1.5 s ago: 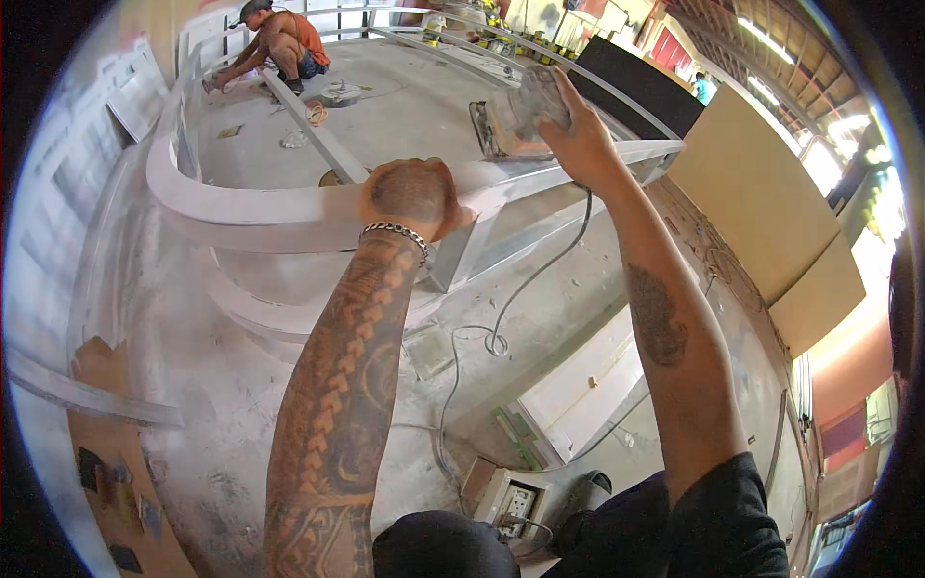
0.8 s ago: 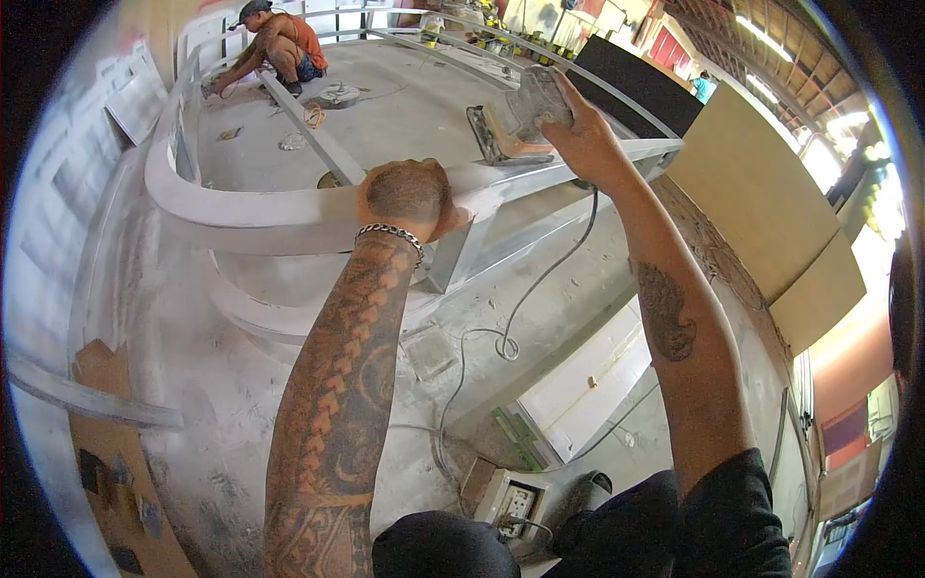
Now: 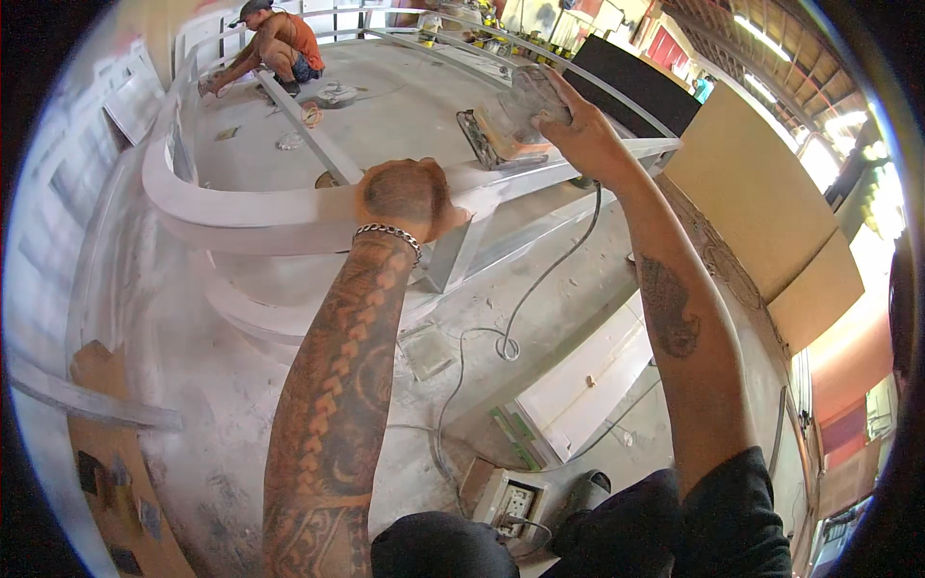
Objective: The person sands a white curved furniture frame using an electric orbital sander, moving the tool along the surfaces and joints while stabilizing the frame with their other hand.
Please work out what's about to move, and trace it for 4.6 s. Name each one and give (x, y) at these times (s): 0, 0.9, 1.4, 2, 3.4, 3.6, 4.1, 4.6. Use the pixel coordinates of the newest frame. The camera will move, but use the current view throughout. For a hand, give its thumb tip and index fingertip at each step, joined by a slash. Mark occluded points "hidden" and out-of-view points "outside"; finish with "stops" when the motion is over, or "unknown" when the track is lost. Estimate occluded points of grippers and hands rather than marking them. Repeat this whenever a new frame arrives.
electric orbital sander: (513, 120) (549, 139) (545, 141) (545, 140) (545, 143) (545, 137) (539, 138) (535, 139)
right hand: (536, 119)/(545, 67) (580, 131)/(549, 78) (570, 125)/(536, 78) (568, 122)/(534, 74) (571, 124)/(535, 79) (565, 118)/(531, 73) stops

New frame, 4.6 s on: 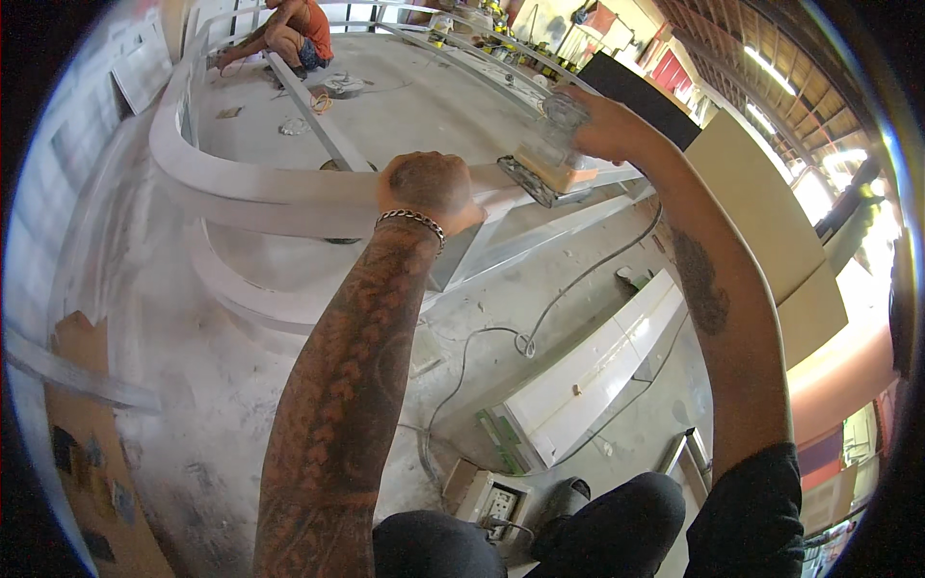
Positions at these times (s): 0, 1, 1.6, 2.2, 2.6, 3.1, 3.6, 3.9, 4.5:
electric orbital sander: (555, 150) (566, 159) (573, 160) (566, 158) (562, 149) (548, 140) (537, 146) (532, 144) (526, 142)
right hand: (583, 137)/(557, 89) (599, 146)/(569, 91) (602, 146)/(570, 95) (600, 143)/(562, 95) (593, 135)/(547, 87) (587, 132)/(545, 87) (578, 135)/(531, 90) (572, 138)/(526, 89) (562, 133)/(525, 86)

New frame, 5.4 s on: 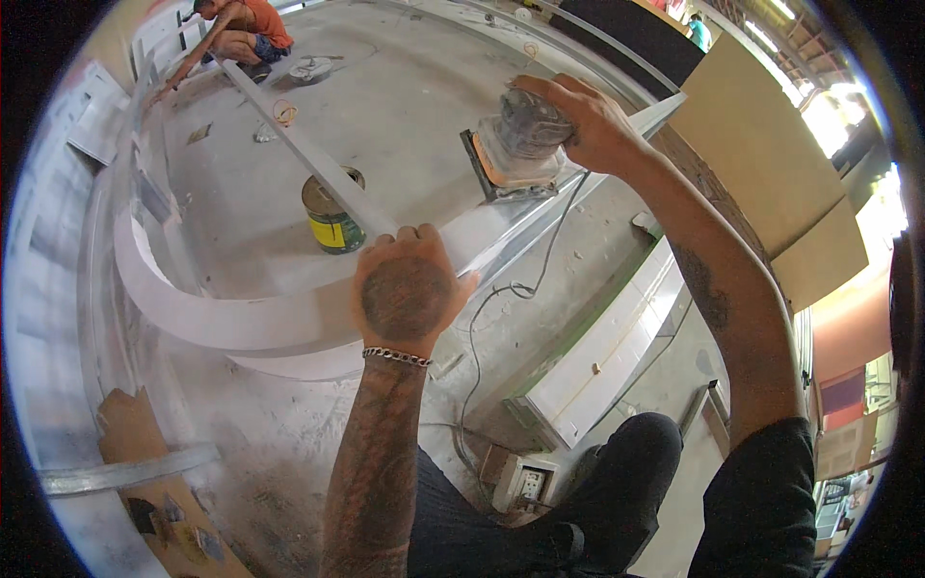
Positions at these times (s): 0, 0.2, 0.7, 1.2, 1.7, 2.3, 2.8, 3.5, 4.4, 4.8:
electric orbital sander: (519, 146) (519, 157) (523, 157) (520, 155) (517, 141) (515, 139) (511, 146) (525, 146) (527, 159) (530, 167)
right hand: (571, 131)/(515, 78) (576, 139)/(514, 87) (582, 141)/(521, 92) (565, 132)/(512, 92) (557, 122)/(505, 76) (556, 128)/(508, 74) (533, 124)/(503, 68) (557, 136)/(536, 79) (561, 147)/(522, 88) (558, 145)/(532, 93)

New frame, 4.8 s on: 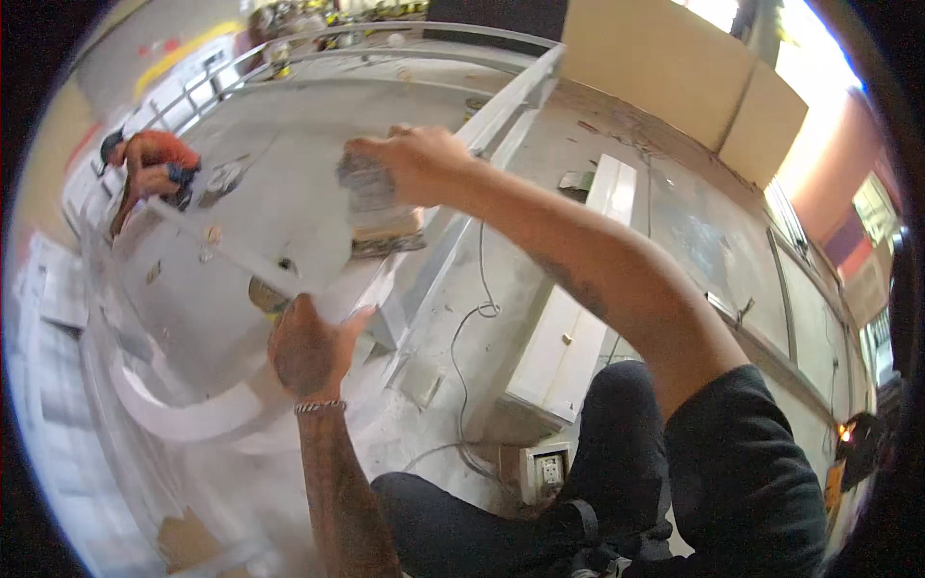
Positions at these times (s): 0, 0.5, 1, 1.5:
electric orbital sander: (379, 205) (401, 206) (447, 150) (397, 187)
left hand: (365, 313)/(317, 305) (348, 323)/(300, 315) (360, 341)/(316, 338) (376, 352)/(323, 341)
right hand: (394, 174)/(351, 144) (404, 180)/(385, 131) (451, 134)/(436, 104) (408, 197)/(377, 160)

